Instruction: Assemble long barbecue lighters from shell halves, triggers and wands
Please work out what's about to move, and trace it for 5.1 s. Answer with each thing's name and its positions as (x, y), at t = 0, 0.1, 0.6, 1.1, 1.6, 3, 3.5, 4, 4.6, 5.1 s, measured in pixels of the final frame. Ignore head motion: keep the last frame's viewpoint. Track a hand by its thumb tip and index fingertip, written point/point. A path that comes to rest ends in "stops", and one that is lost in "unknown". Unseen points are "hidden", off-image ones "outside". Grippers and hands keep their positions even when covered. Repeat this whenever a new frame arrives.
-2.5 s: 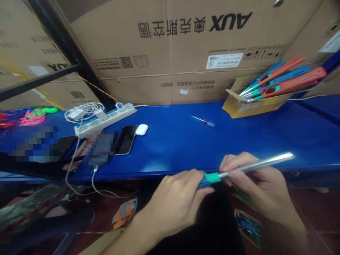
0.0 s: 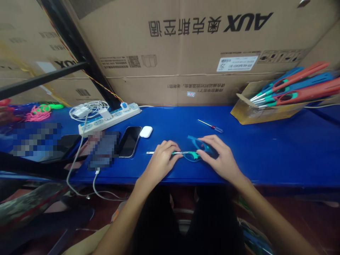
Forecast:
blue lighter shell half: (203, 145) (214, 142) (218, 141) (217, 145) (214, 148) (209, 144) (200, 155) stops
left hand: (183, 155)/(181, 154) (184, 156)/(182, 152) (182, 153)/(182, 155) (182, 154)/(183, 155) (182, 154)/(181, 156) (182, 155)/(189, 155) (183, 156)/(184, 149) (182, 156)/(181, 155) stops
right hand: (198, 151)/(197, 141) (209, 146)/(208, 136) (217, 144)/(215, 142) (212, 148)/(213, 144) (207, 153)/(210, 144) (209, 152)/(205, 140) (199, 164)/(195, 152) (194, 165)/(191, 153) (204, 158)/(197, 153) (204, 158)/(198, 153)

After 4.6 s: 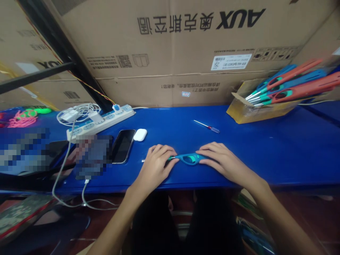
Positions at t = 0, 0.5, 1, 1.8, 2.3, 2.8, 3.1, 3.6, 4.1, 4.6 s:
blue barbecue lighter with metal wand: (182, 158) (183, 158) (184, 157) (191, 174) (187, 177) (194, 182) (197, 181) (182, 162) (180, 151) (183, 159)
left hand: (178, 158)/(178, 158) (179, 157)/(180, 157) (180, 156)/(178, 156) (185, 172)/(190, 167) (181, 181)/(181, 173) (186, 186)/(193, 179) (178, 186)/(196, 179) (175, 161)/(187, 154) (177, 153)/(177, 151) (180, 155)/(182, 145)
right hand: (201, 161)/(194, 156) (201, 161)/(195, 155) (204, 161)/(197, 154) (197, 179)/(199, 171) (200, 184)/(202, 180) (198, 191)/(198, 182) (202, 191)/(201, 182) (194, 170)/(189, 143) (276, 134)/(274, 134) (268, 135)/(269, 139)

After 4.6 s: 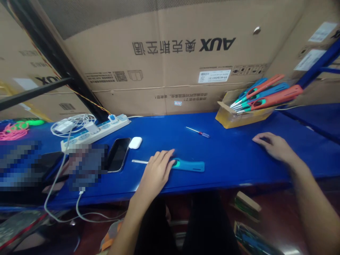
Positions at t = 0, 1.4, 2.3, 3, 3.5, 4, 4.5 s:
small screwdriver: (199, 132) (199, 132) (199, 132) (199, 132) (222, 125) (221, 150) (216, 152)
left hand: (173, 161)/(175, 151) (177, 163)/(176, 157) (178, 163)/(177, 157) (177, 164)/(177, 157) (196, 166)/(191, 150) (203, 171)/(204, 161) (204, 172)/(203, 163)
right hand: (252, 138)/(253, 141) (201, 157)/(196, 158) (199, 161)/(193, 159) (203, 140)/(206, 131) (224, 128)/(227, 125) (222, 145)/(221, 143) (220, 147)/(220, 144)

